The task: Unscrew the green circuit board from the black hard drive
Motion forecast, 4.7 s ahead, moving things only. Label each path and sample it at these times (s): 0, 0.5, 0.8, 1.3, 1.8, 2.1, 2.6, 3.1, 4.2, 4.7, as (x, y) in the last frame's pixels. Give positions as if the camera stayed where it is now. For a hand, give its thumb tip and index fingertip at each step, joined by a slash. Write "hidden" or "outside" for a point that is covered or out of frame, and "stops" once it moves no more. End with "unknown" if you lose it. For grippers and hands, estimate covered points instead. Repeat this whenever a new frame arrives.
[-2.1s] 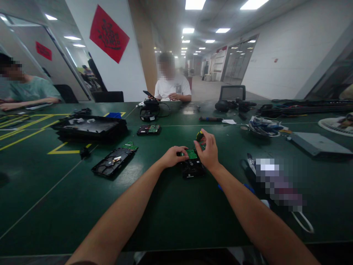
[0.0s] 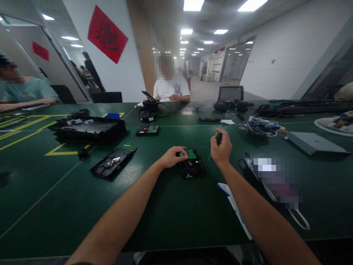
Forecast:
yellow and black screwdriver: (218, 139) (217, 167) (217, 168) (213, 170) hidden hidden hidden hidden hidden hidden
black hard drive with green circuit board: (191, 163) (191, 163) (190, 163) (185, 164) (181, 161) (182, 161) (184, 157) (184, 154) (186, 151) (191, 154)
left hand: (187, 158)/(187, 156) (182, 146)/(180, 145) (181, 143)/(177, 150) (187, 142)/(180, 142) (189, 170)/(180, 147) (184, 171)/(185, 145) (174, 159)/(179, 148) (185, 163)/(181, 154) (186, 165)/(187, 147) (192, 168)/(191, 149)
right hand: (214, 137)/(217, 130) (203, 153)/(202, 154) (202, 159)/(202, 161) (198, 164)/(197, 165) (209, 148)/(209, 148) (204, 149)/(203, 144) (205, 148)/(204, 148) (203, 148)/(204, 149) stops

